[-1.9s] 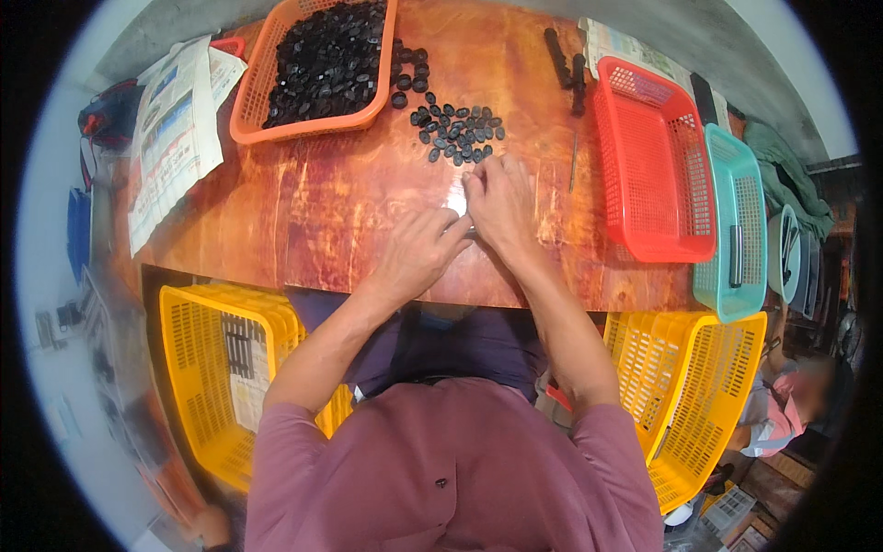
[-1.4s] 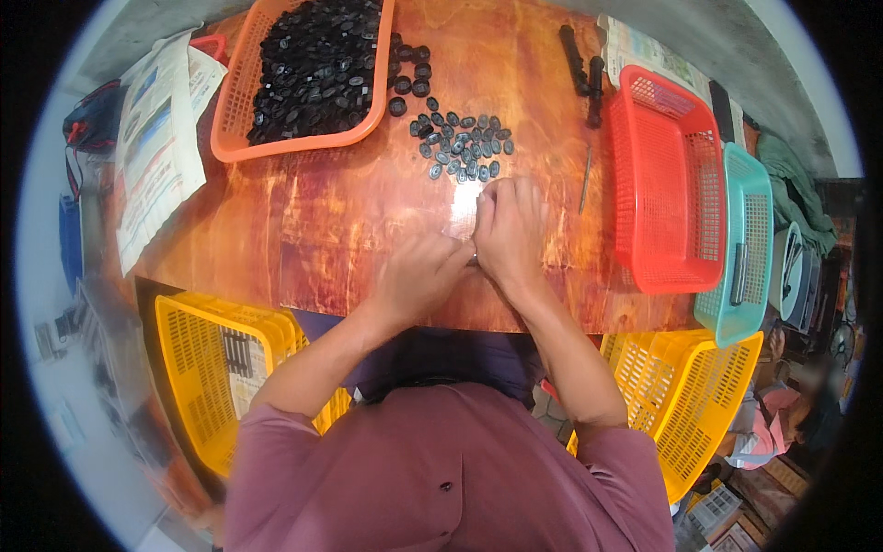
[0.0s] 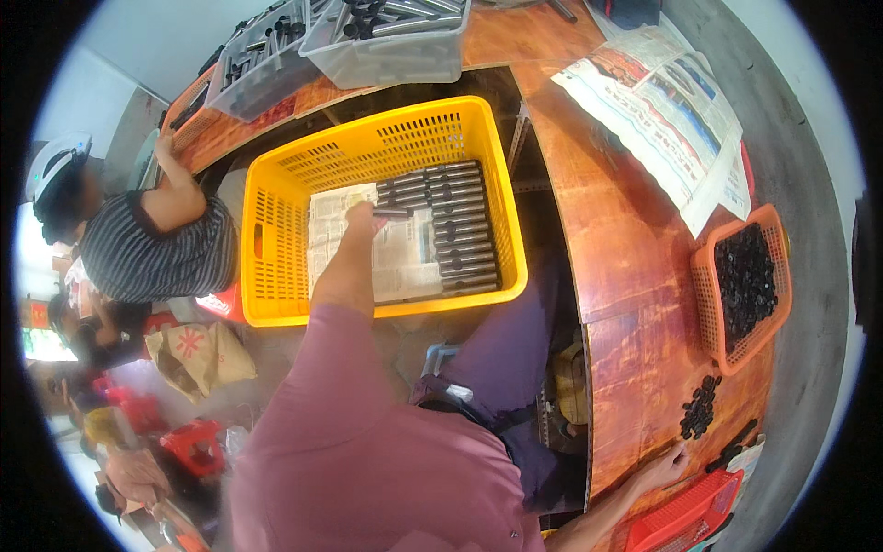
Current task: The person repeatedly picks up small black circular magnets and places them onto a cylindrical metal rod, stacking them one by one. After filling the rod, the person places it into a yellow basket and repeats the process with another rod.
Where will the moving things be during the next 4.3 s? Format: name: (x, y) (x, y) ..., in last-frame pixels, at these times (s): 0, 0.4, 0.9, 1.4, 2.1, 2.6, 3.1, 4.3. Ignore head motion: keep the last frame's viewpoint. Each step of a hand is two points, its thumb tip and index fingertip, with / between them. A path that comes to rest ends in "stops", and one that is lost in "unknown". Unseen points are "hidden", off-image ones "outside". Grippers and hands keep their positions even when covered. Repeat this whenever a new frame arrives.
gray metal cylinder: (389, 213) (410, 222) (411, 222) (407, 225) hidden hidden hidden hidden
gray metal cylinder: outside outside outside outside outside outside outside (710, 471)
gray metal cylinder: outside outside outside outside outside outside outside (687, 528)
left hand: (373, 201)/(372, 200) (393, 216)/(388, 220) (390, 218)/(392, 227) (390, 226)/(388, 224) (383, 216)/(380, 208) (394, 126)/(382, 119) (583, 218)/(592, 197) (666, 402)/(676, 394)
right hand: (684, 444)/(678, 445) (686, 450)/(678, 455) (689, 448)/(680, 454) (689, 447)/(680, 453) (660, 439)/(660, 441) outside outside (688, 473)/(693, 466)

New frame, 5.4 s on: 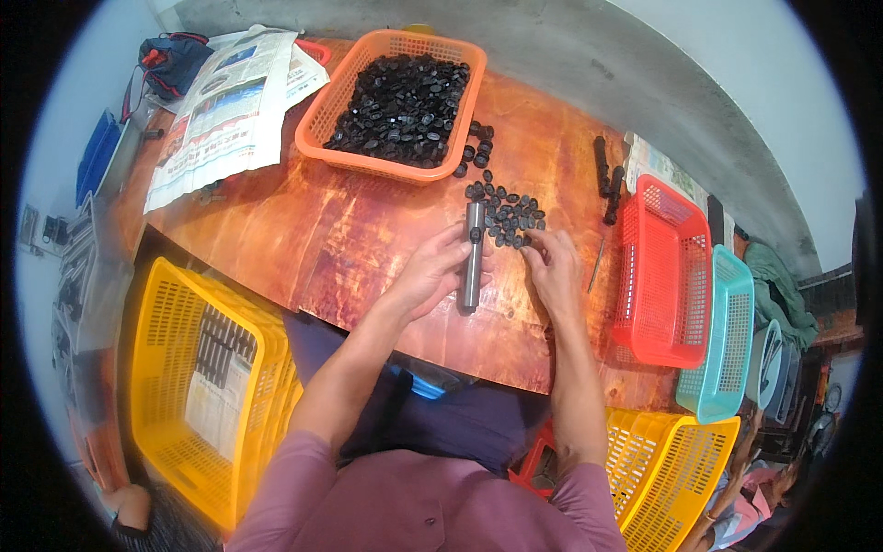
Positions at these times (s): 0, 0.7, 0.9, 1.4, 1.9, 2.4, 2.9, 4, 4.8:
gray metal cylinder: (472, 257) (472, 256) (469, 256) (476, 260) (481, 268) (480, 271) (460, 276) (471, 295) (469, 290)
small black oval piece: (527, 241) (529, 256) (529, 256) (529, 257) (493, 253) (493, 256) hidden hidden hidden
left hand: (469, 242)/(480, 227) (469, 240)/(480, 227) (466, 241)/(480, 228) (474, 247)/(489, 239) (481, 259)/(492, 234) (483, 260)/(496, 237) (466, 247)/(489, 254) (494, 266)/(500, 287) (490, 274)/(489, 298)
right hand: (528, 249)/(533, 234) (537, 249)/(540, 240) (537, 253)/(542, 242) (531, 265)/(538, 247) (495, 265)/(504, 247) (495, 265)/(501, 247) (503, 262)/(512, 237) (506, 254)/(500, 245) (499, 264)/(498, 255)

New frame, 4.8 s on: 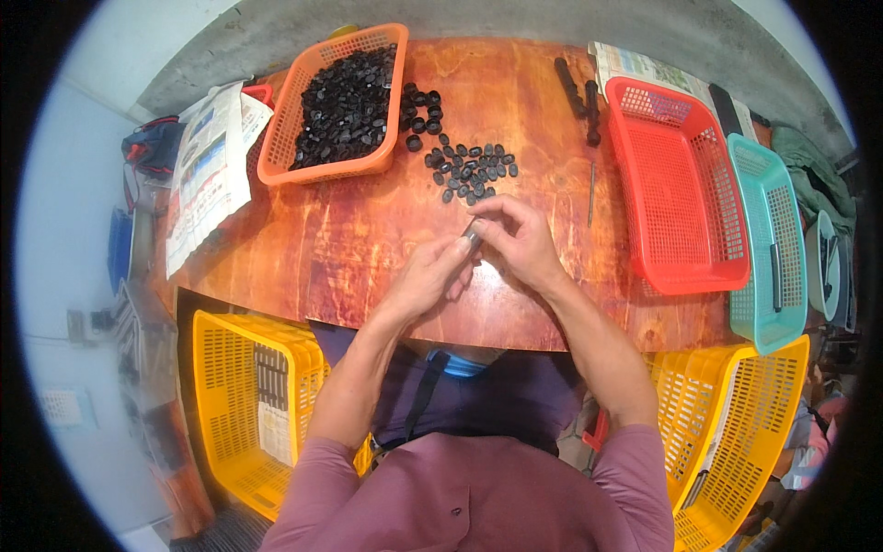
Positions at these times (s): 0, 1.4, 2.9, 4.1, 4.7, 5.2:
gray metal cylinder: (457, 259) (467, 261) (472, 277) (225, 376) (313, 386) (316, 386)
left hand: (467, 238)/(478, 262) (469, 272)/(472, 248) (472, 292)/(473, 264) (207, 376)/(211, 372) (300, 399)/(307, 397) (306, 398)/(310, 398)
right hand: (475, 224)/(473, 215) (507, 263)/(504, 244) (479, 220)/(489, 222) (533, 175)/(536, 196) (536, 174)/(546, 194) (536, 174)/(547, 183)

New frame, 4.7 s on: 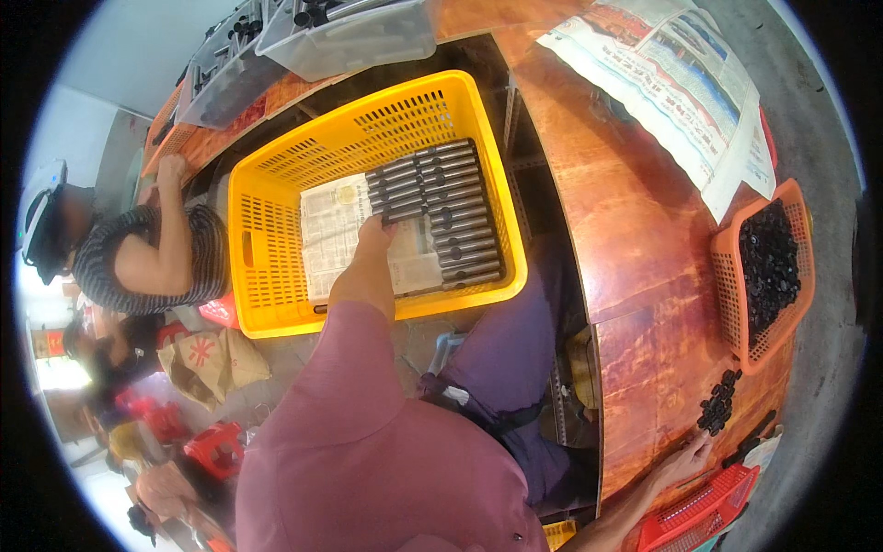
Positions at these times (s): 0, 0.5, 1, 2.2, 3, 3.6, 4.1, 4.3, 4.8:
gray metal cylinder: hidden hidden hidden (679, 494) (684, 412) (689, 390) stops
left hand: (377, 209)/(382, 214) (380, 214)/(382, 217) (358, 223)/(351, 210) (682, 400)/(683, 396) (686, 413)/(700, 397) (699, 395)/(708, 378) stops
right hand: (708, 431)/(693, 437) (707, 428)/(698, 429) (699, 418)/(687, 425) (676, 500)/(681, 497) (680, 424)/(690, 411) (696, 423)/(702, 421) (703, 421)/(707, 417) (694, 422)/(699, 419) (687, 430)/(690, 430)

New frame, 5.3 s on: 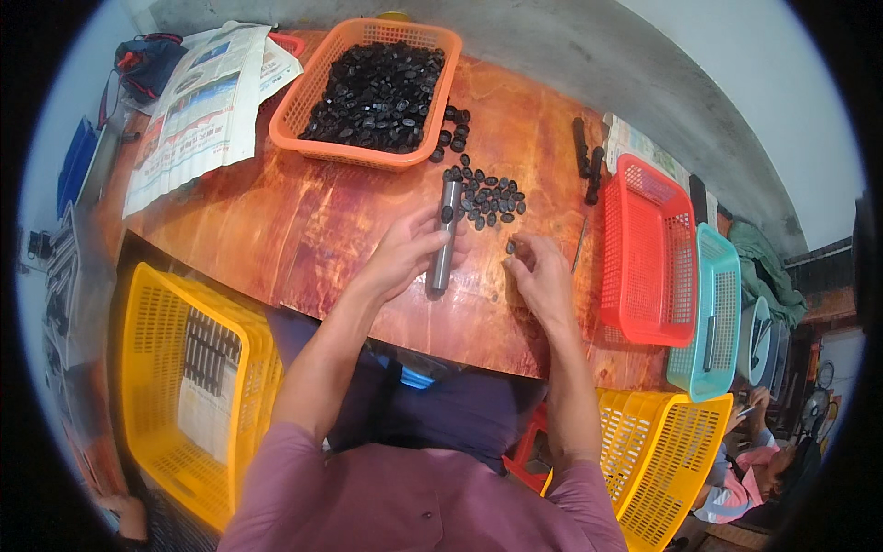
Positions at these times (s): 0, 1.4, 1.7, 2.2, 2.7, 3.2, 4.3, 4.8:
gray metal cylinder: (444, 235) (446, 247) (435, 250) (423, 245) (435, 247) (442, 256) (468, 271) (470, 275)
small black oval piece: (510, 247) (457, 228) hidden hidden hidden hidden hidden hidden
left hand: (450, 231)/(458, 211) (446, 225)/(464, 216) (443, 220)/(459, 221) (423, 204)/(449, 217) (436, 217)/(458, 218) (451, 240)/(468, 227) (472, 285)/(482, 262) (465, 289)/(475, 269)
right hand: (518, 259)/(522, 240) (462, 236)/(467, 223) (463, 239)/(471, 220) (467, 250)/(468, 239) (479, 238)/(476, 236) (483, 232)/(477, 232) (498, 278)/(496, 262) (497, 245)/(498, 249)

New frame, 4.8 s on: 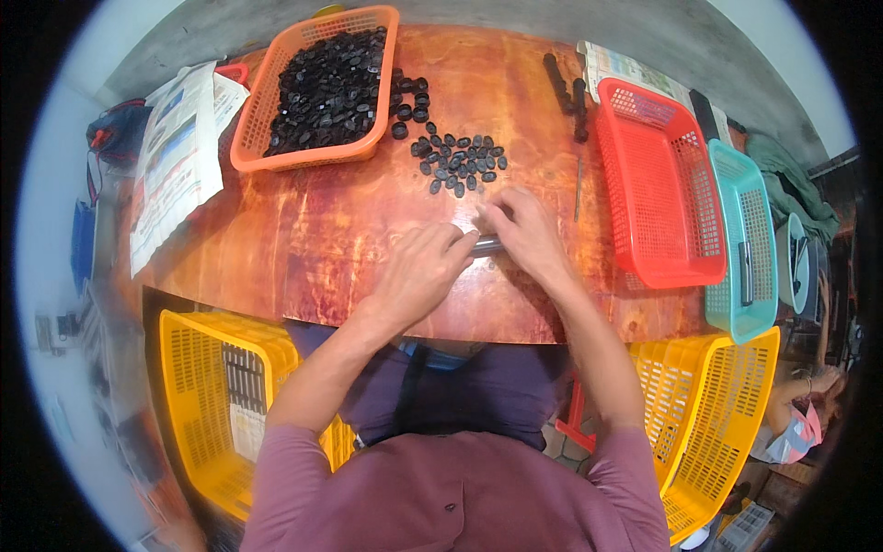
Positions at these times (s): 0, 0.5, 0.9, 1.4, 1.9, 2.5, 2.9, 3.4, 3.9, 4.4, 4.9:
gray metal cylinder: (466, 247) (469, 254) (473, 269) (450, 219) (387, 256) (369, 248) (266, 295) (258, 412) (290, 402) (290, 389) (286, 387)
left hand: (464, 263)/(469, 240) (470, 266)/(472, 242) (469, 276)/(472, 256) (449, 224)/(449, 201) (386, 269)/(386, 245) (377, 272)/(355, 229) (243, 293)/(212, 264) (238, 419)/(242, 418) (281, 421)/(282, 416) (283, 404)/(287, 402) (276, 408)/(279, 412)
right hand: (488, 209)/(492, 213) (481, 197)/(488, 199) (486, 205)/(491, 205) (519, 176)/(515, 187) (513, 178)/(514, 188) (510, 180)/(511, 184) (525, 175)/(523, 180) (524, 171)/(529, 173) (526, 171)/(535, 172) (533, 168)/(548, 164) (526, 178)/(535, 171)

